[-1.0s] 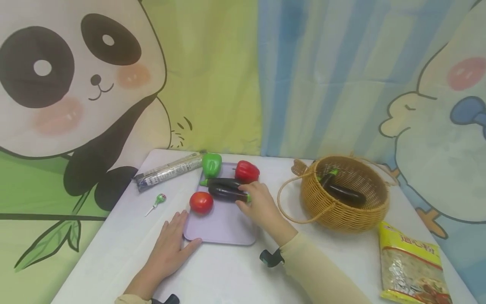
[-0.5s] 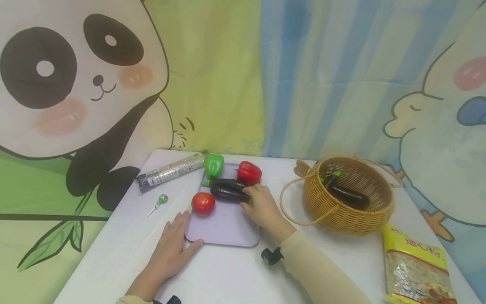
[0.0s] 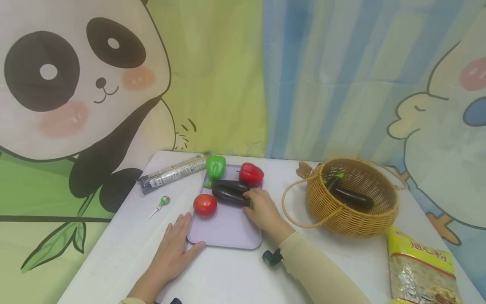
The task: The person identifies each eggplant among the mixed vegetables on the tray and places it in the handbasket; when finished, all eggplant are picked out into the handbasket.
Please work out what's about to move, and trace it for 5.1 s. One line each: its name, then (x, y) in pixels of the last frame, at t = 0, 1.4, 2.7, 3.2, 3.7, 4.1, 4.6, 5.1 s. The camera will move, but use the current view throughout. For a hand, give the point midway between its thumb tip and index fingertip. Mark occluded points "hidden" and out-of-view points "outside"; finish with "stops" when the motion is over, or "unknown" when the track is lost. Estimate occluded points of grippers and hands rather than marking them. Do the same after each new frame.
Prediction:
dark purple eggplant: (232, 197) (232, 203) (262, 187) (275, 182) (293, 176) (312, 170) (330, 169) (344, 169)
right hand: (241, 203) (243, 210) (272, 200) (285, 195) (305, 188) (325, 183) (342, 182) (356, 182)

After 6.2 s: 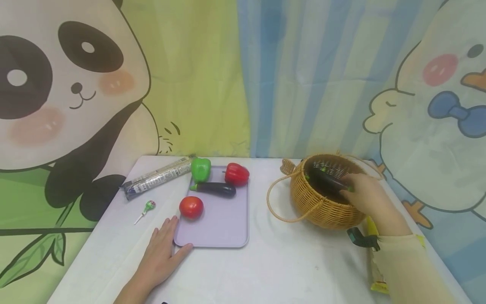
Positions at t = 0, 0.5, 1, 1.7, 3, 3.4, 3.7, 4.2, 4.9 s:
right hand: (340, 186) (339, 182) (307, 172) (258, 175) (225, 188) (225, 190) (226, 192) stops

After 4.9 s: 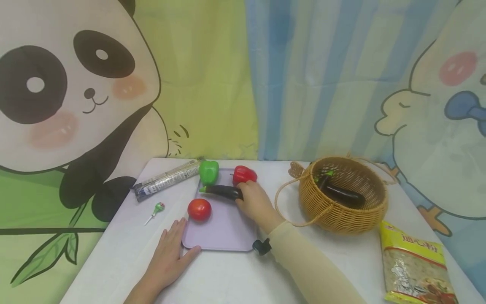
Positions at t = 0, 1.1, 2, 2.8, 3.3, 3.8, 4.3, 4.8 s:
dark purple eggplant: (225, 193) (234, 185) (254, 179) (276, 173) (296, 170) (315, 167) (336, 169) (347, 172)
right hand: (236, 196) (244, 190) (265, 187) (289, 182) (308, 179) (331, 177) (351, 178) (363, 183)

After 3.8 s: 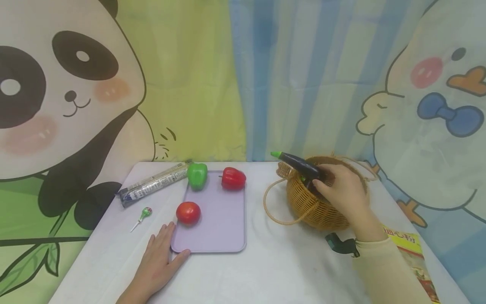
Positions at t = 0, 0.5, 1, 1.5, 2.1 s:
dark purple eggplant: (301, 166) (321, 168) (331, 170) (334, 175) (323, 189)
right hand: (317, 175) (336, 176) (346, 181) (349, 185) (340, 189)

